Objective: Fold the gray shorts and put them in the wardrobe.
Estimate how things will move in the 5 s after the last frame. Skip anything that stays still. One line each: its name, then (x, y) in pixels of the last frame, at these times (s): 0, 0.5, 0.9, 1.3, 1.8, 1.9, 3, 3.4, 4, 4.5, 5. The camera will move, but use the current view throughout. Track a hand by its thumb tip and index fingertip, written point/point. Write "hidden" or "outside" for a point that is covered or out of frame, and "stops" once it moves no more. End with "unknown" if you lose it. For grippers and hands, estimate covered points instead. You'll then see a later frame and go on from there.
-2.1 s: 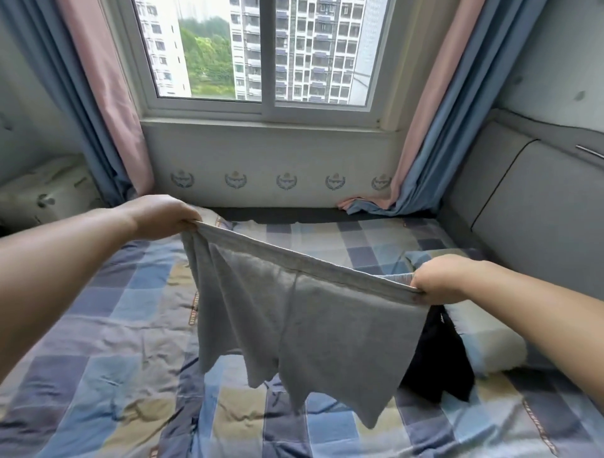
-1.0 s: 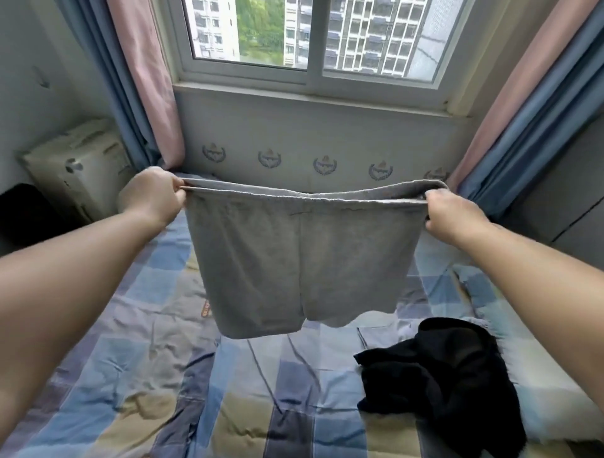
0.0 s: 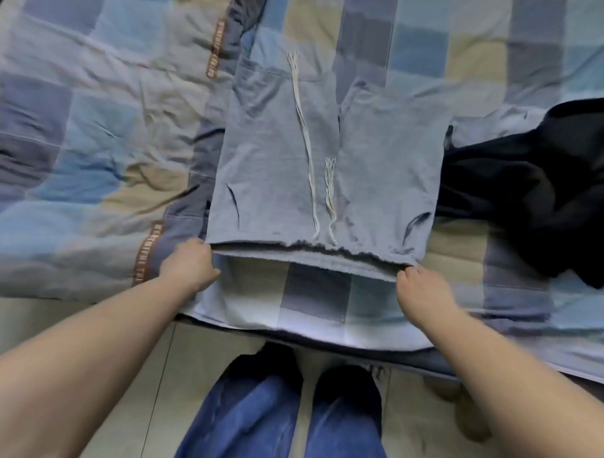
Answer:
gray drawstring shorts: (330, 179) (329, 206) (331, 205) (331, 205) (330, 204) (330, 205) (341, 207) (372, 213) (388, 227) (384, 223) (380, 220)
left hand: (218, 269)/(208, 257) (217, 321)/(206, 308) (238, 256)/(228, 260) (231, 203)/(230, 183) (244, 171)/(235, 153) (245, 164)/(231, 155) (251, 132)/(264, 129) (379, 121)/(384, 112) (389, 215)/(380, 200) (336, 287)/(325, 259) (333, 271)/(331, 272)
right hand: (412, 285)/(405, 276) (390, 333)/(383, 324) (336, 301)/(333, 301) (241, 245)/(232, 229) (224, 235)/(223, 235) (224, 237)/(226, 237) (276, 224)/(260, 208) (374, 238)/(366, 211) (397, 285)/(419, 255) (388, 310)/(390, 317) (381, 297)/(377, 296)

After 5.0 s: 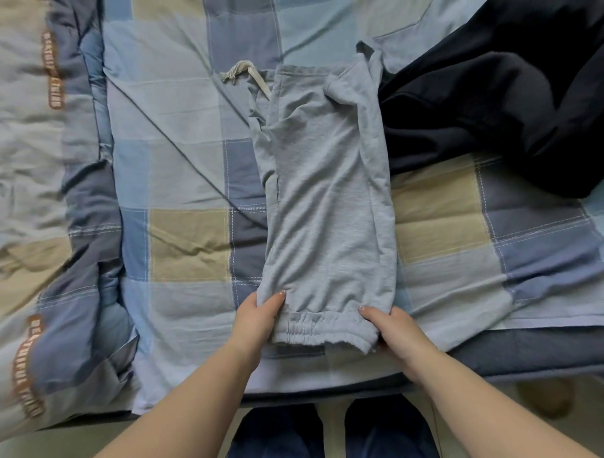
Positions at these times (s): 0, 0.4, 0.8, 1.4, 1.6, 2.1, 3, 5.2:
gray drawstring shorts: (326, 203) (284, 160) outside outside outside (230, 212) (254, 209) (292, 272)
left hand: (283, 293)/(284, 294) (194, 190)/(219, 202) unknown
right hand: (356, 307)/(352, 305) (368, 202)/(337, 202) unknown

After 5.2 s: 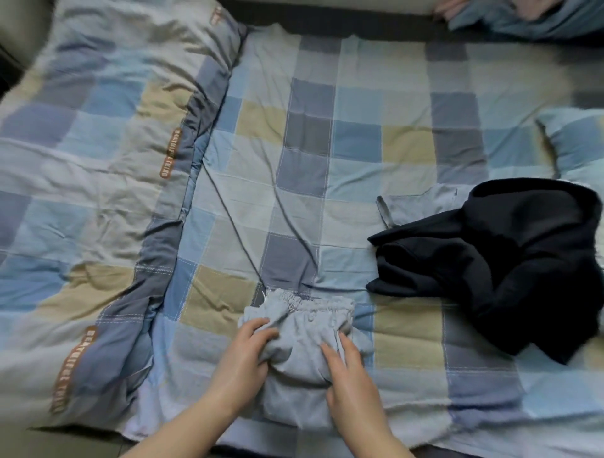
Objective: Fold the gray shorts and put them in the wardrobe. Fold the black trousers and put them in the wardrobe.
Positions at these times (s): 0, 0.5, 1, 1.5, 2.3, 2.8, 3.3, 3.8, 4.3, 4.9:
gray drawstring shorts: (300, 354) outside hidden hidden hidden hidden hidden hidden hidden hidden
left hand: (258, 361)/(275, 335) (285, 432)/(329, 399) unknown
right hand: (335, 372)/(322, 327) outside unknown

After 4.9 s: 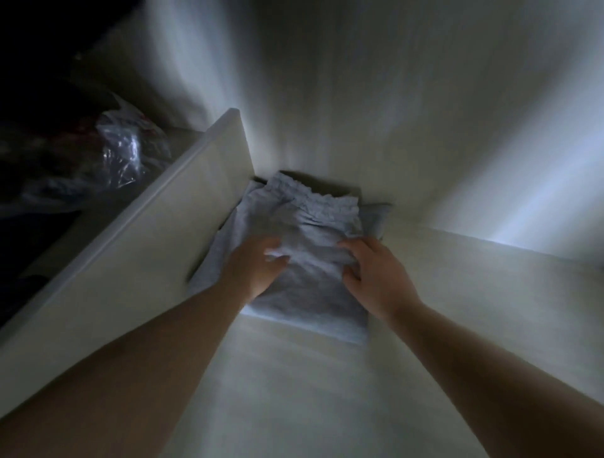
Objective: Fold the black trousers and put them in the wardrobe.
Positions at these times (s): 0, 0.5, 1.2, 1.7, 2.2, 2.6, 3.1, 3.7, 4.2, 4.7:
left hand: (288, 256)/(278, 241) outside unknown
right hand: (344, 267)/(339, 243) (275, 447)/(250, 389) unknown

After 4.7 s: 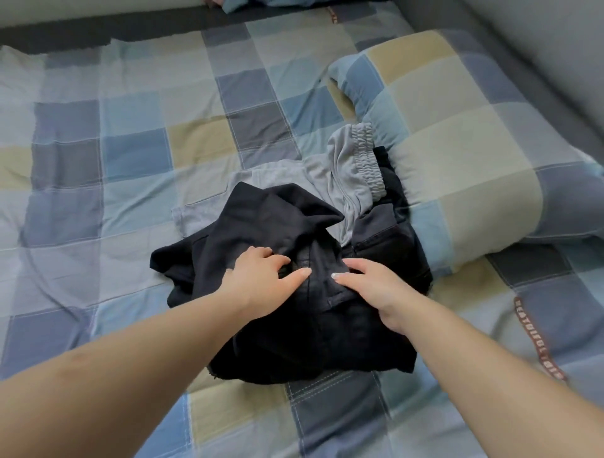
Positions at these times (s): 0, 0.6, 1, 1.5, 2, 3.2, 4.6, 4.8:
black trousers: (293, 293) (222, 250) outside hidden hidden hidden outside outside
left hand: (306, 266)/(288, 255) (125, 245)/(131, 209) unknown
right hand: (329, 277)/(331, 268) (109, 342)/(63, 251) unknown

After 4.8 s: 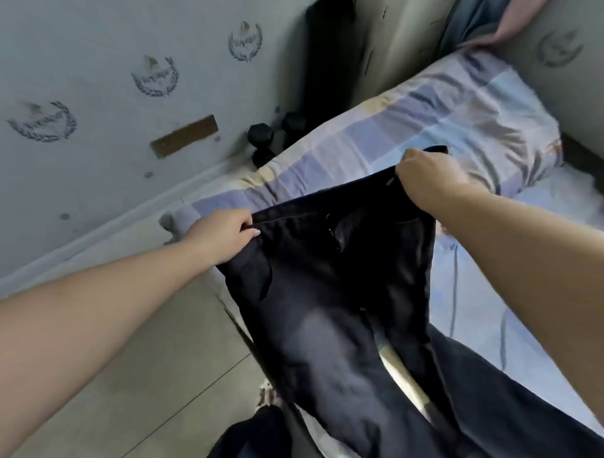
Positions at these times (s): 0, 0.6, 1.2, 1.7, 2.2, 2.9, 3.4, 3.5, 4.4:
black trousers: (363, 316) (335, 328) (353, 325) (363, 328) (363, 328) (425, 356) (516, 354) (506, 353) (422, 334)
left hand: (259, 225)/(248, 232) (249, 233)/(249, 223) (269, 225)/(265, 222) (371, 291)/(373, 292) (493, 448)/(490, 448) outside outside outside (444, 391)/(443, 374)
right hand: (425, 177)/(413, 180) (305, 262)/(290, 243) (290, 261)/(290, 240) (388, 333)/(390, 311) outside outside outside outside outside

